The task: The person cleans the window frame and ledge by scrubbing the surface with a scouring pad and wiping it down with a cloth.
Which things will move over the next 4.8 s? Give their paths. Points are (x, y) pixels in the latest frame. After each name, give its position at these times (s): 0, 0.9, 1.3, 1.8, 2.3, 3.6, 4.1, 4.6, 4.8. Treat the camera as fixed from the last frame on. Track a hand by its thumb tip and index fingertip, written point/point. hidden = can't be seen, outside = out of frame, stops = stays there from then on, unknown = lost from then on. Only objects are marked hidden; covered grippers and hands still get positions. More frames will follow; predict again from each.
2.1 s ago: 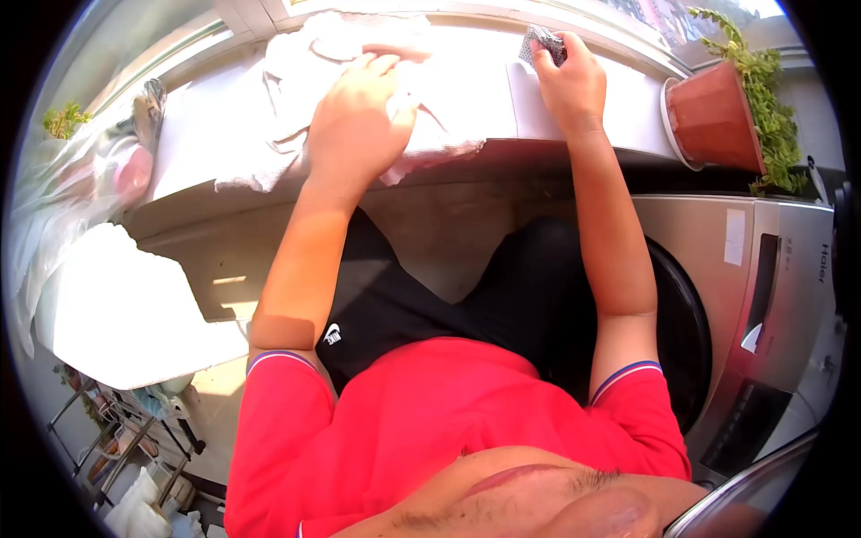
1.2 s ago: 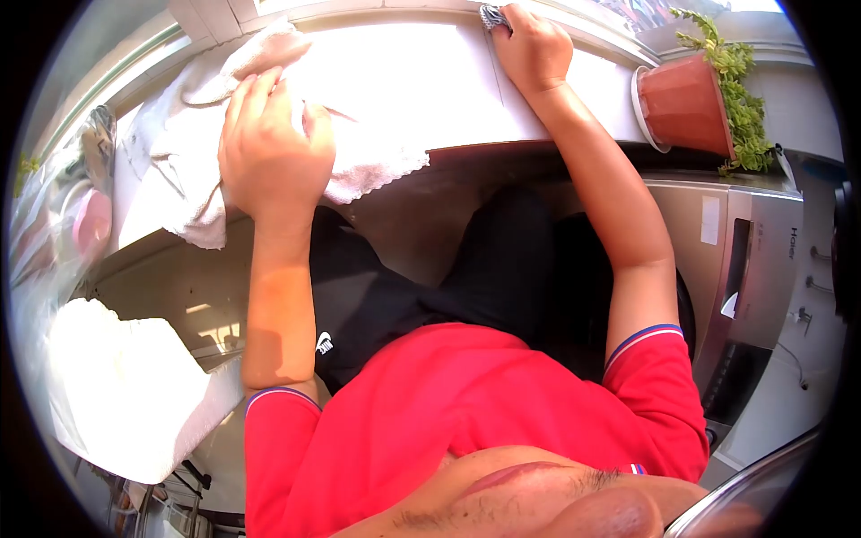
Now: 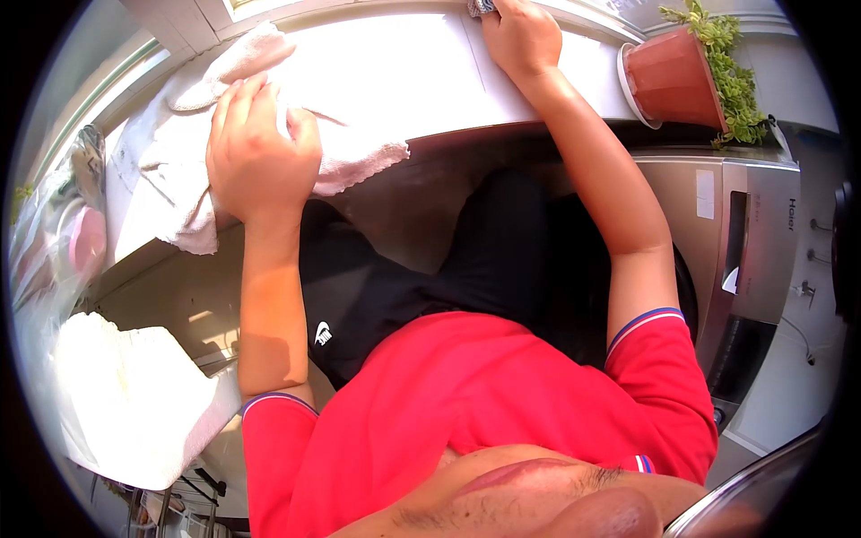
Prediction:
silver-grey scouring pad: (480, 7) (457, 12) (447, 14) (490, 17) (473, 19) (474, 12) (503, 16) (453, 8) (481, 17)
left hand: (282, 107)/(272, 83) (286, 113)/(275, 88) (288, 117)/(278, 90) (283, 116)/(274, 90) (288, 121)/(280, 92) stops
right hand: (482, 4)/(492, 13) (442, 4)/(448, 6) (465, 1)/(470, 7) (500, 2)/(495, 9) (488, 3)/(490, 10) (491, 1)/(493, 6) (521, 7)/(516, 16) outside/(470, 8) (499, 2)/(493, 11)

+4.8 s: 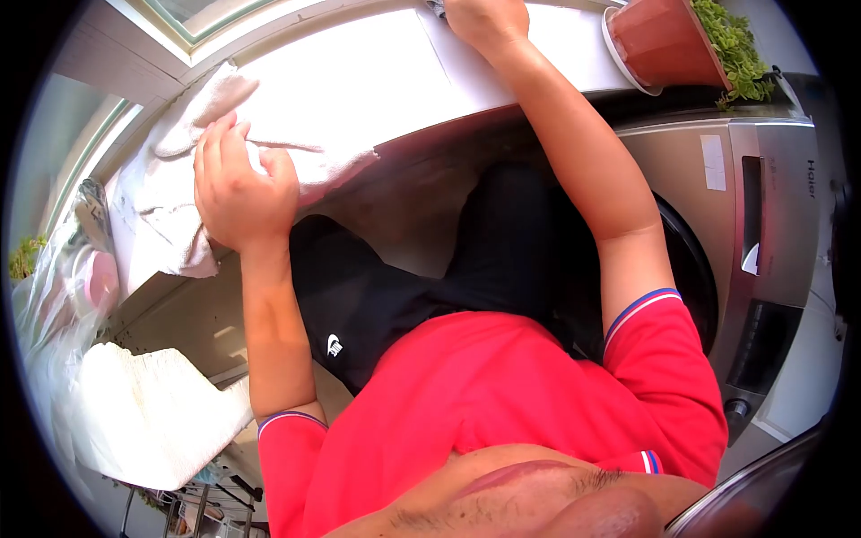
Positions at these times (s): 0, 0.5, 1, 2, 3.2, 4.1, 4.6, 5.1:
silver-grey scouring pad: (436, 7) (369, 19) (303, 40) (365, 13) (300, 42) hidden hidden hidden
left hand: (254, 154)/(244, 127) (253, 152)/(241, 127) (254, 158)/(238, 136) (256, 151)/(236, 141) (235, 134)/(235, 144) unknown
right hand: outside (297, 25)/(315, 26) (323, 21)/(339, 21) (352, 9)/(379, 11) (315, 27)/(294, 25) unknown

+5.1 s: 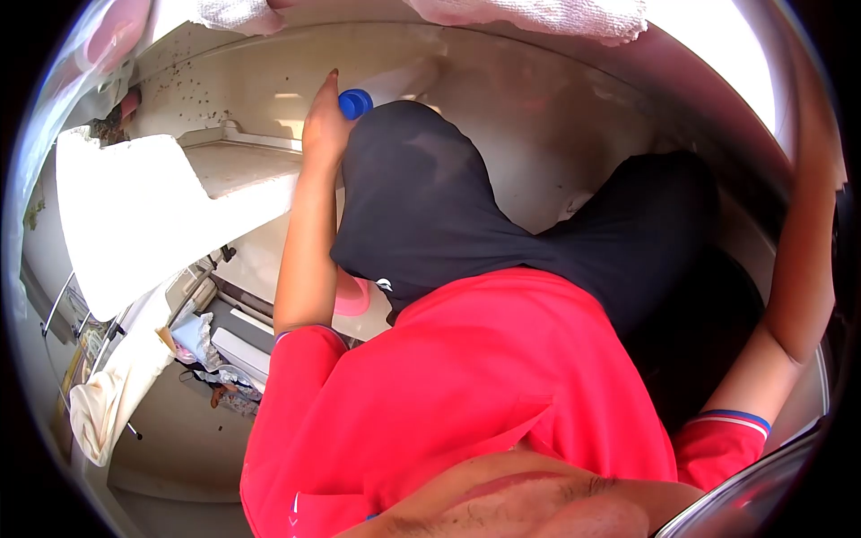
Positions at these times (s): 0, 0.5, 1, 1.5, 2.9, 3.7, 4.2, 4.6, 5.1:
white plastic bottle with blue cap: (387, 89) (333, 71) (313, 73) (321, 75) (325, 86) stops
left hand: (373, 108)/(336, 79) (302, 65)/(279, 70) (280, 70)/(264, 74) (255, 79)/(237, 104) (278, 58)/(274, 46) unknown

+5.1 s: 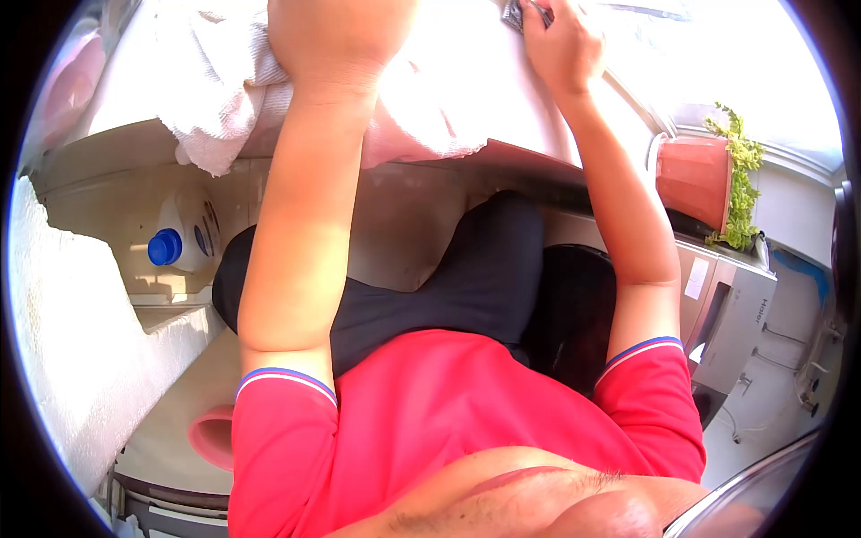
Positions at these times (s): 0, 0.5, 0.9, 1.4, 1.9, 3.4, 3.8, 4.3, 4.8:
silver-grey scouring pad: (522, 15) (484, 9) (488, 9) (518, 18) (513, 7) hidden (490, 6) (591, 67) (570, 51)
right hand: outside/(536, 4) outside outside/(531, 3) (516, 11)/(532, 16) outside outside outside/(525, 2) (598, 66)/(603, 63) outside

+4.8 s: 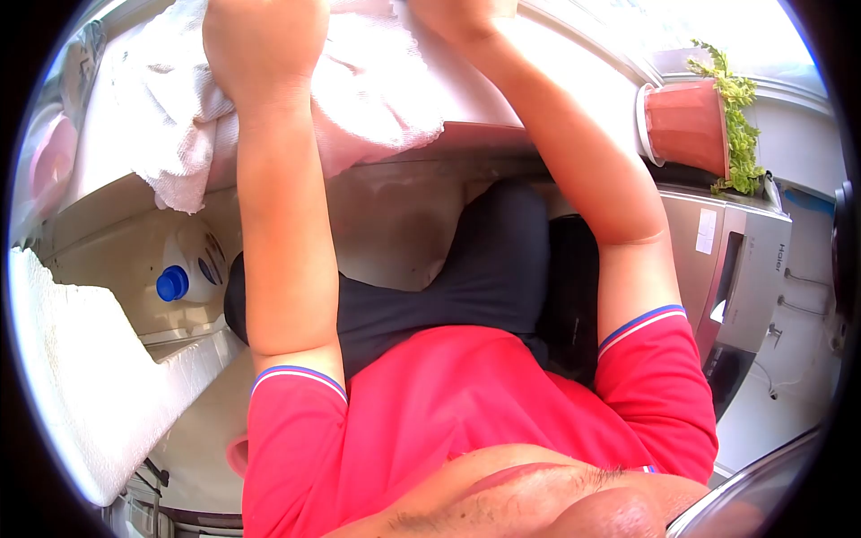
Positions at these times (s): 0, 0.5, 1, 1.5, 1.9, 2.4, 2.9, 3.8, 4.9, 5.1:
silver-grey scouring pad: (522, 16) (487, 4) outside outside outside outside (567, 88) outside outside outside
left hand: outside outside outside outside outside outside outside outside outside (331, 4)/(321, 26)
right hand: outside outside outside outside outside outside (566, 75)/(572, 79) outside outside outside

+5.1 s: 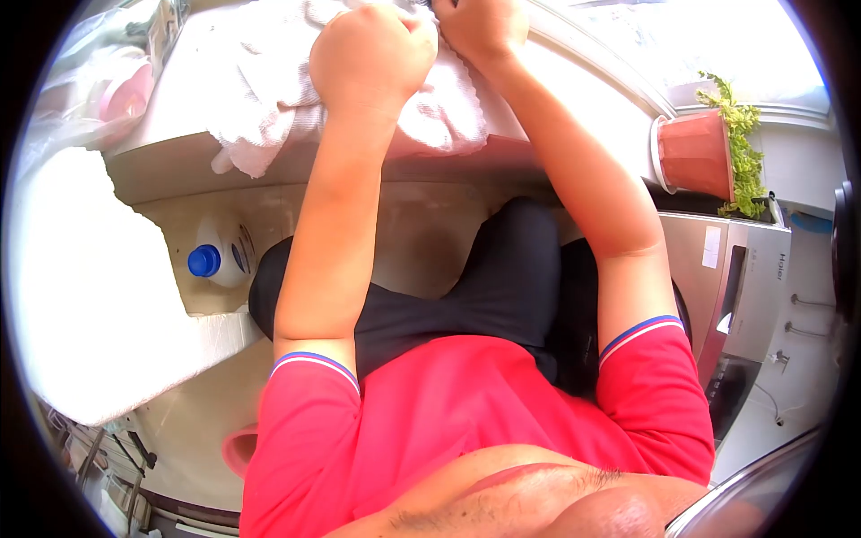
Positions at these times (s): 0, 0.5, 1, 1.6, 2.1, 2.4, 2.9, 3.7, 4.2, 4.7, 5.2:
silver-grey scouring pad: (428, 5) hidden hidden outside outside outside outside outside outside outside outside
left hand: (407, 25)/(395, 42) (396, 30)/(387, 57) (395, 26)/(384, 51) (388, 13)/(380, 36) (354, 4)/(358, 33) (336, 5)/(344, 30) (328, 4)/(334, 33) outside outside outside outside
right hand: outside outside outside outside/(454, 2) outside outside outside outside outside outside/(392, 7) outside

